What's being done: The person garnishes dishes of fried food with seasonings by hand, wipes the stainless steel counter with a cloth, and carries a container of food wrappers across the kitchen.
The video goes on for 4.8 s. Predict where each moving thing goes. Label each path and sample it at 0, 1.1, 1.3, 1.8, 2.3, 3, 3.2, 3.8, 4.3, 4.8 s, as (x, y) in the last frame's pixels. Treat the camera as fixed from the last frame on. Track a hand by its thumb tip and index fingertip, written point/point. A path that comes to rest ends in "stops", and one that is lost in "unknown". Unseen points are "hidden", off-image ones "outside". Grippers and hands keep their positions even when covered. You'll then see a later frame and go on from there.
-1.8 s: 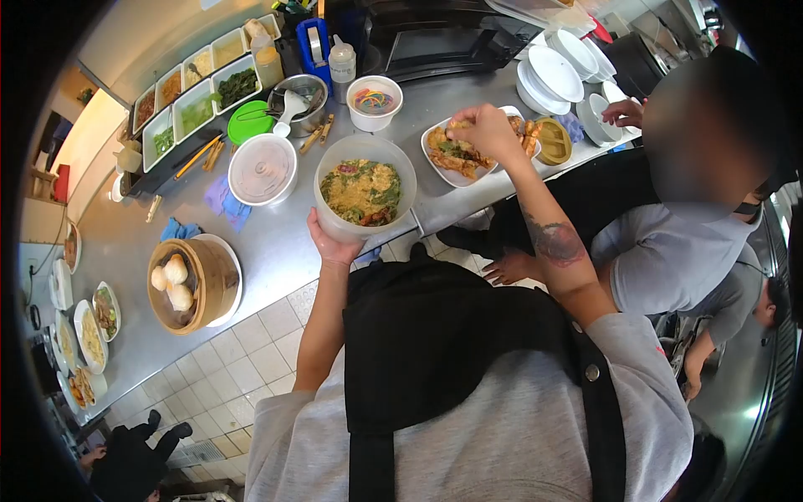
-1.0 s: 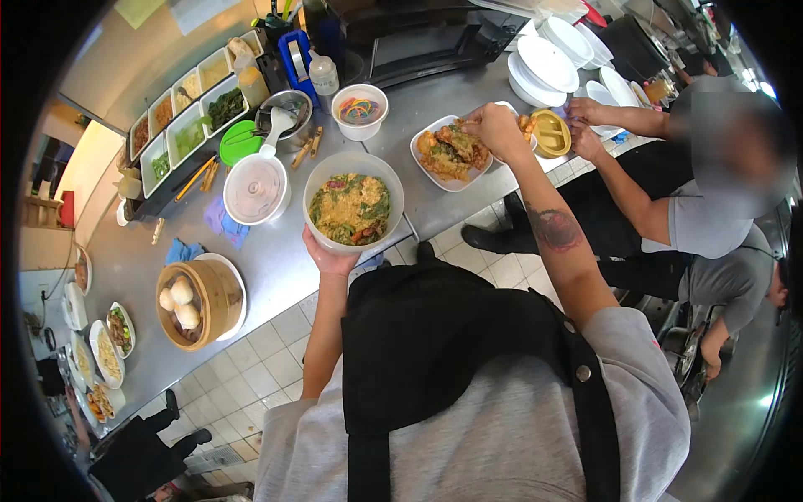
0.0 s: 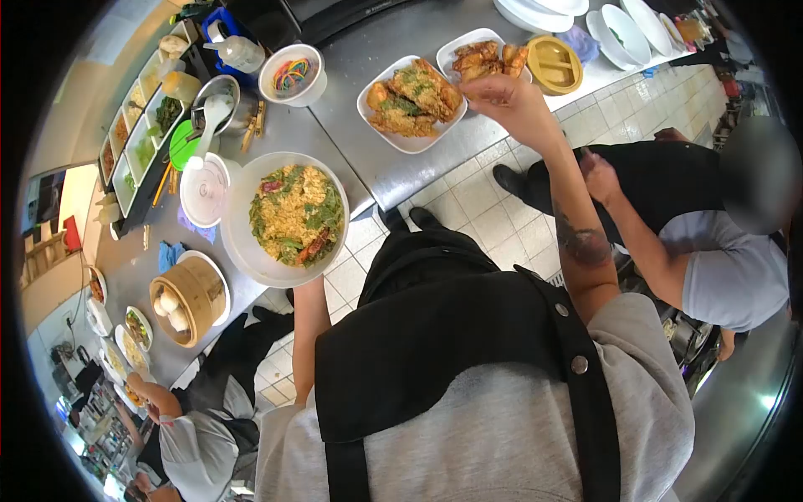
clear plastic container of seasoning: (285, 218) (358, 196) (339, 195) (353, 177) (425, 106) (427, 72) (392, 105) (348, 168) (372, 155) (440, 89)
left hand: (270, 212)/(297, 180) (300, 236)/(328, 188) (285, 233)/(309, 193) (280, 210)/(311, 169) (371, 170)/(390, 123) (399, 137)/(400, 83) (385, 177)/(379, 116) (377, 232)/(345, 167) (349, 214)/(348, 155) (389, 165)/(393, 109)
right hand: (473, 102)/(465, 87) (375, 266)/(367, 255) (402, 96)/(395, 88) (409, 84)/(394, 79) (436, 160)/(420, 151) outside (508, 7)/outside (501, 41)/(493, 42) (487, 31)/(496, 35) (478, 120)/(452, 102)

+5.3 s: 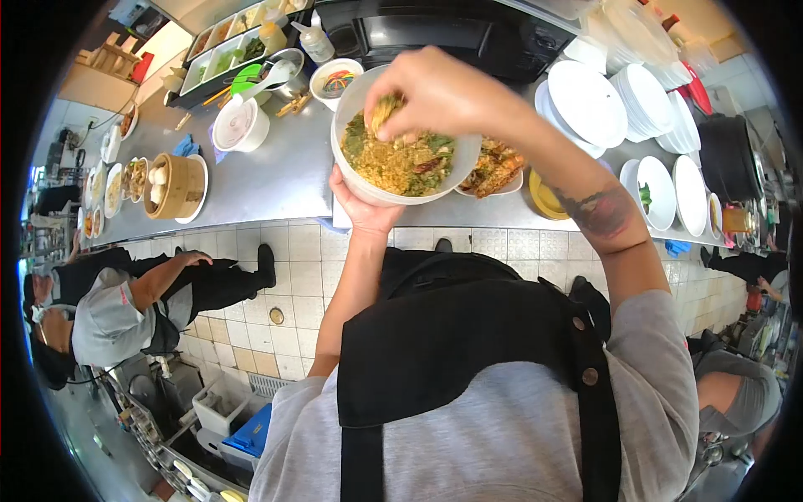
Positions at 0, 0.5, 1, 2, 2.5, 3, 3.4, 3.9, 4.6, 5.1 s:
clear plastic container of seasoning: (403, 141) (334, 157) (327, 165) (382, 173) (320, 190) (321, 197) (359, 195) (318, 156) (294, 189) (293, 211)
left hand: (334, 162)/(365, 128) (292, 203)/(320, 164) (288, 214)/(317, 168) (311, 198)/(337, 164) (275, 233)/(301, 192) (278, 237)/(300, 199) (296, 228)/(319, 192) (276, 210)/(295, 161) (262, 240)/(284, 191) (271, 258)/(286, 211)
right hand: (389, 141)/(378, 122) (491, 138)/(486, 124) (494, 124)/(488, 123) (405, 206)/(399, 195) (496, 149)/(489, 142) (495, 102)/(481, 83) (345, 225)/(340, 222) (361, 97)/(357, 82) (498, 142)/(495, 135) (435, 145)/(429, 144)

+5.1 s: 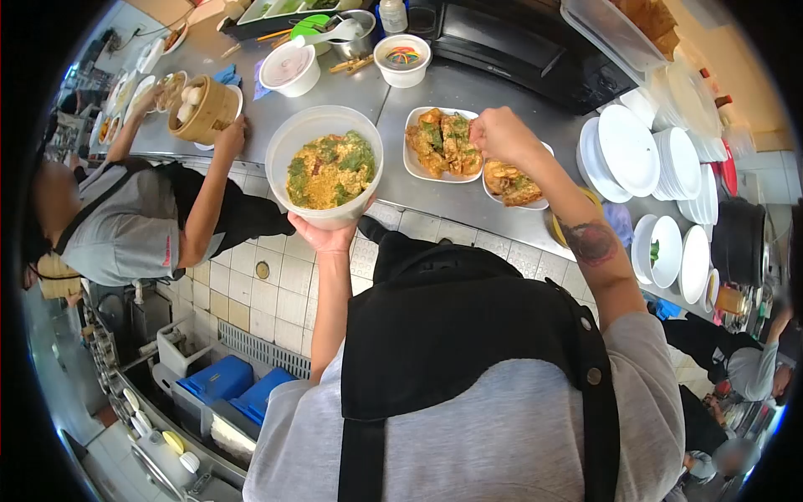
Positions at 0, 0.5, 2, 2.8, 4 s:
clear plastic container of seasoning: (325, 164) (356, 167) (531, 261) (684, 301) hidden
yellow plastic lid: (567, 222) (567, 222) (580, 301) (731, 326) hidden
left hand: (288, 205)/(317, 163) (300, 187)/(331, 157) (473, 214)/(516, 220) (641, 337)/(649, 239) unknown
right hand: (483, 144)/(477, 140) (441, 118)/(432, 93) (576, 280)/(585, 259) (734, 304)/(730, 295) unknown

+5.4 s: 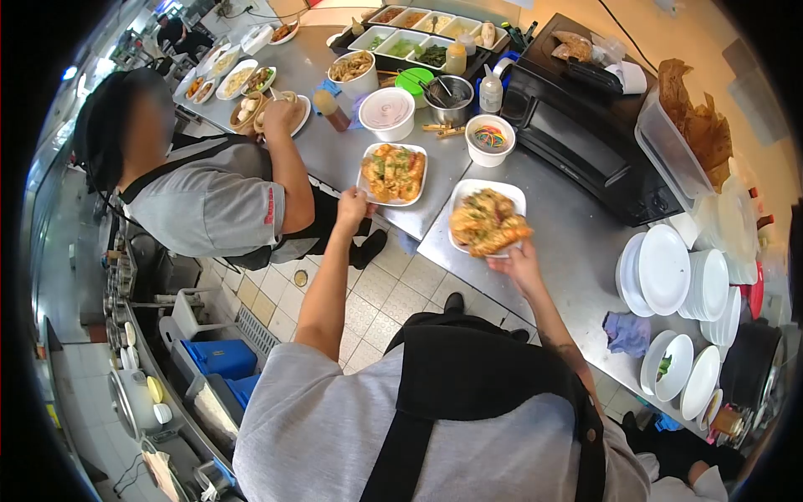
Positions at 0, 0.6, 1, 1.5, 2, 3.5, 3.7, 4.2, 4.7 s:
white square dish of fried food: (391, 173) (370, 165) stops
white square dish of fried food: (488, 218) (438, 175) stops
purple cleaning cloth: (626, 333) (626, 333) (626, 333) (626, 333) (626, 333) (556, 238) (583, 213) (535, 188) (613, 246)
left hand: (363, 190)/(370, 194) (338, 178)/(348, 180) (352, 127)/(343, 129) (351, 111)/(350, 113) (355, 127)/(355, 129) (416, 229)/(416, 220) (452, 204)/(450, 189) (484, 132)/(474, 124) (526, 142)/(513, 128)
right hand: (511, 248)/(509, 230) (457, 195)/(460, 185) (480, 232)/(487, 213) (570, 310)/(579, 299) (585, 356)/(589, 341) (550, 241)/(556, 233) (568, 197)/(582, 192) (507, 189)/(508, 174) (582, 240)/(587, 232)

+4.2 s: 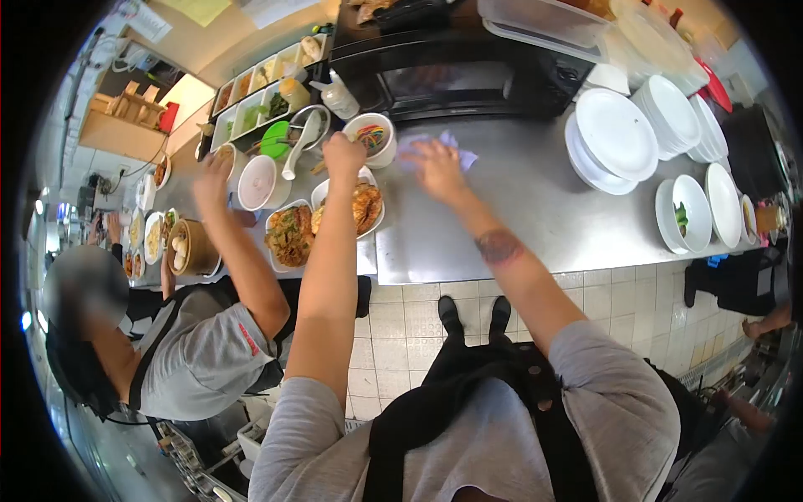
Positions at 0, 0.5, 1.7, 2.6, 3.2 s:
purple cleaning cloth: (438, 153) (551, 150) (551, 286) (680, 283) hidden
clear plastic tub with brown paper: (546, 19) (546, 19) (535, 25) (763, 263) (788, 315)
left hand: (357, 139)/(345, 139) (393, 120)/(375, 117) (494, 97)/(490, 87) (720, 261)/(716, 258) (774, 288)/(771, 289)
right hand: (415, 173)/(405, 159) (518, 166)/(517, 155) (534, 282)/(524, 279) (753, 363)/(752, 343) unknown

